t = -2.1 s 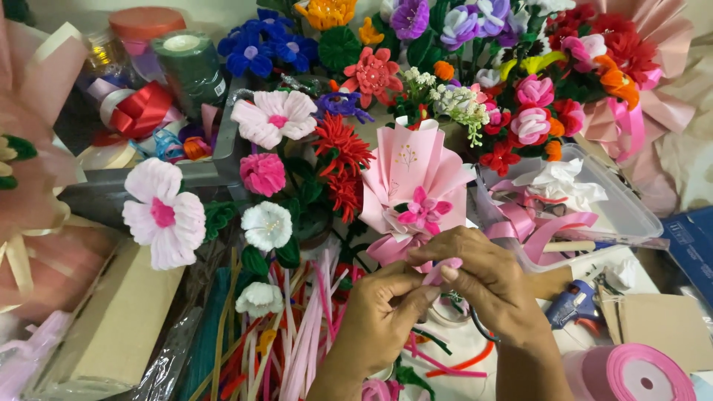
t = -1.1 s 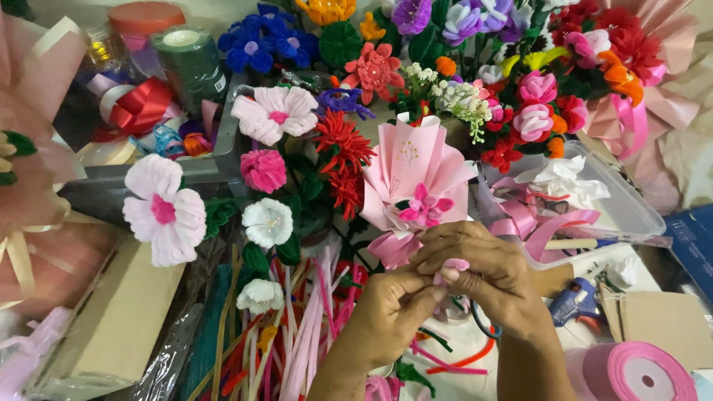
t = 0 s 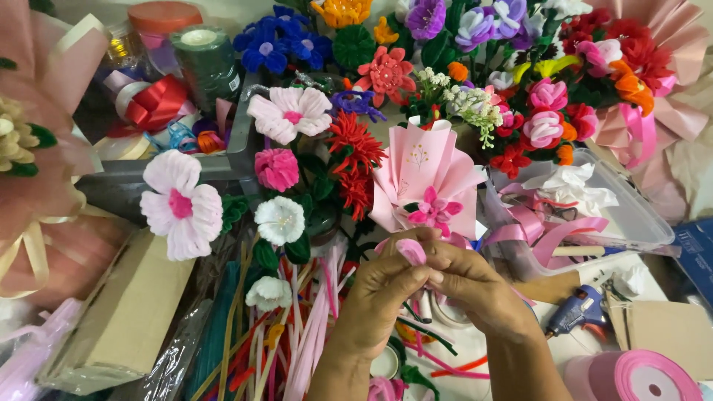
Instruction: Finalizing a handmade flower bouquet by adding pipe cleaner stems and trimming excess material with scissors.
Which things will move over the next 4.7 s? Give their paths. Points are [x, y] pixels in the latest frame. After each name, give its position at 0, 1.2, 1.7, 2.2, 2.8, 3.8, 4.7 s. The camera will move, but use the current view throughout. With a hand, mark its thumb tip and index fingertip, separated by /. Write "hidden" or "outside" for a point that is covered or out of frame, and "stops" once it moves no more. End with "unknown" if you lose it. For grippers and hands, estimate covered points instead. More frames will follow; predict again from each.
light pink pipe cleaner petal: [411, 252] [388, 239] [397, 262] [363, 239] [358, 235] [381, 241] [374, 242]
left hand: [428, 270]/[442, 263] [410, 254]/[423, 250] [423, 275]/[429, 263] [389, 244]/[392, 237] [385, 241]/[386, 232] [409, 247]/[414, 246] [404, 248]/[404, 236]
right hand: [430, 277]/[401, 262] [414, 263]/[396, 267] [429, 275]/[441, 303] [430, 260]/[417, 252] [424, 262]/[409, 251] [427, 261]/[426, 251] [424, 253]/[414, 238]

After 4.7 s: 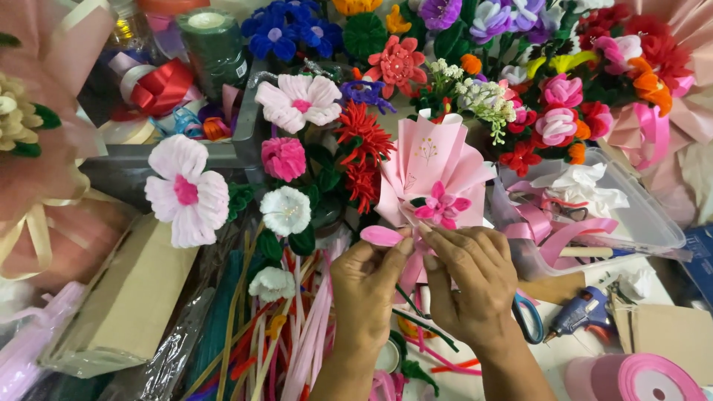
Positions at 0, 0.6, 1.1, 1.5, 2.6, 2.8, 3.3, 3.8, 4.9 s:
light pink pipe cleaner petal: [381, 236] [399, 242] [384, 239] [390, 245] [402, 340] [395, 393] outside outside [377, 381]
left hand: [411, 243]/[411, 231] [422, 252]/[423, 239] [411, 249]/[413, 242] [418, 254]/[420, 240] [411, 373]/[435, 366] outside outside outside [376, 392]/[376, 383]
right hand: [432, 249]/[422, 234] [435, 253]/[432, 260] [423, 255]/[418, 259] [429, 258]/[424, 262] [435, 334]/[427, 303] outside/[388, 397] outside outside outside/[415, 374]

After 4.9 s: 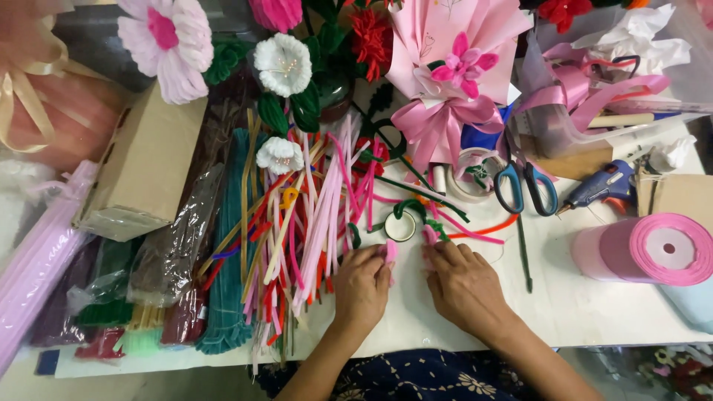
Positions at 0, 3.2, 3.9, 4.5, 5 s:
light pink pipe cleaner petal: [390, 253] [421, 245] stops
hot pink pipe cleaner: [462, 231] [474, 220] [451, 209] [468, 203] [467, 197]
right hand: [427, 271]/[426, 247] [497, 230]/[489, 224] [466, 236]/[459, 225] [498, 230]/[488, 222] [496, 224]/[488, 220]

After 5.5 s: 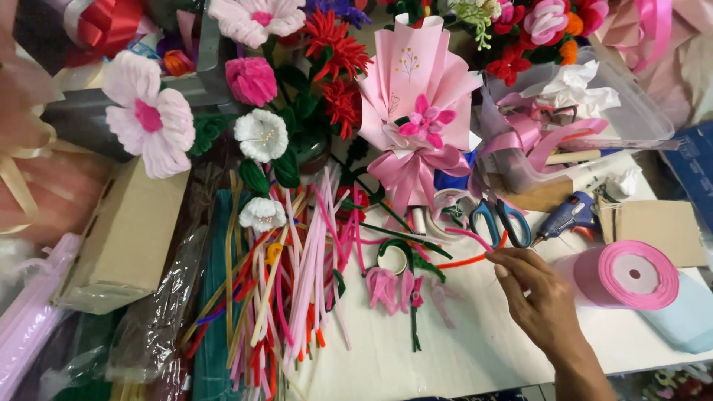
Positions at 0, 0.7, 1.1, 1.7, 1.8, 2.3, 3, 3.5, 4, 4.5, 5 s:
hot pink pipe cleaner: [470, 235] [458, 224] [453, 229] [447, 232] [447, 231] [442, 225] [417, 226] [470, 222] [496, 212] [491, 221] [420, 286]
green wrapped flower stem: [403, 235] [403, 235] [403, 235] [414, 228] [410, 222] [357, 289] hidden hidden hidden hidden hidden
green wrapped flower stem: [388, 209] [388, 209] [396, 219] [408, 233] [408, 225] [405, 248] [405, 248] [415, 248] [384, 248] [394, 244] [406, 245]
right hand: [499, 267]/[486, 257] [472, 261]/[466, 243] [472, 268]/[462, 252] [463, 266]/[454, 250] [463, 265]/[453, 250] [452, 269]/[447, 244] [435, 253]/[429, 250] [483, 239]/[479, 244] [519, 237]/[509, 238] [506, 249]/[496, 246] [451, 299]/[434, 275]

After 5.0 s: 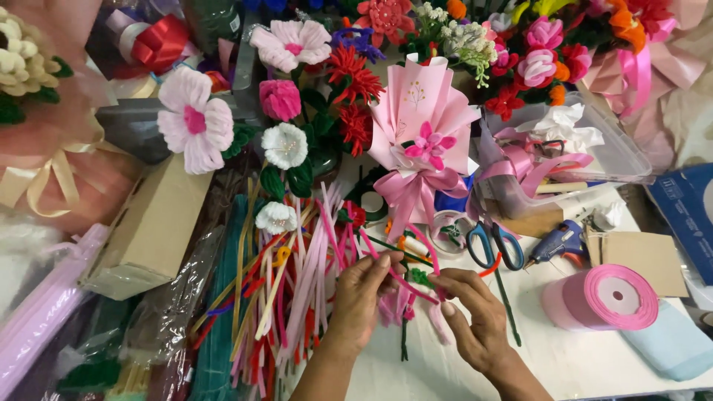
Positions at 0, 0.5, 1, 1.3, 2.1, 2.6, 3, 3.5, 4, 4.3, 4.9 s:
hot pink pipe cleaner: [418, 290] [401, 224] [406, 181] [413, 176] [430, 181] [447, 181] [451, 179] [366, 150] [383, 159] [379, 163] [433, 139]
left hand: [388, 262]/[400, 257] [398, 216]/[415, 214] [409, 190]/[425, 199] [411, 191]/[419, 214] [425, 196]/[423, 233] [432, 206]/[425, 220] [432, 201]/[430, 212] [376, 168]/[398, 171] [392, 173]/[406, 183] [381, 167]/[402, 171] [369, 182]/[366, 171]
right hand: [445, 300]/[430, 279] [414, 253]/[402, 243] [414, 178]/[404, 176] [419, 179]/[420, 183] [431, 189]/[427, 184] [446, 179]/[438, 179] [448, 179]/[440, 174] [429, 187]/[413, 173] [395, 201]/[388, 186] [401, 194]/[403, 207] [446, 173]/[440, 188]

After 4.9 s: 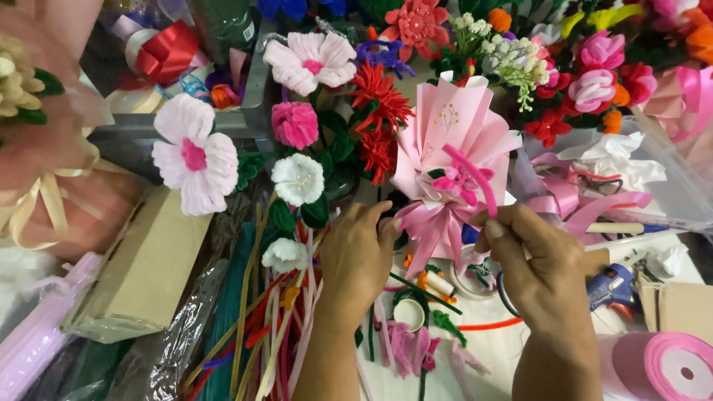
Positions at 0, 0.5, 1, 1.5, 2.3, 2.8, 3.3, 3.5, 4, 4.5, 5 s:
hot pink pipe cleaner: [477, 180] [419, 214] [402, 225] [402, 233] [400, 238] [406, 227] [436, 232] [440, 234] [454, 250] [458, 256] [465, 260]
blue and black scissors: [507, 287] [507, 287] [507, 287] [507, 287] [522, 272] [559, 310] [516, 346] [486, 347] [486, 309] [487, 308] [498, 311]
left hand: [395, 218]/[390, 203] [416, 222]/[426, 197] [406, 223]/[419, 225] [376, 226]/[394, 226] [377, 231]/[397, 230] [383, 219]/[402, 217] [415, 219]/[434, 224] [422, 221]/[442, 227] [442, 234]/[460, 243] [449, 241]/[467, 253] [458, 245]/[475, 255]
right hand: [492, 224]/[483, 239] [450, 250]/[460, 268] [438, 255]/[447, 267] [547, 270]/[544, 262] [528, 290]/[543, 270] [589, 349]/[580, 321] outside/[475, 369] [493, 388]/[450, 371] [483, 344]/[441, 335] [483, 337]/[447, 337] [497, 335]/[465, 351]

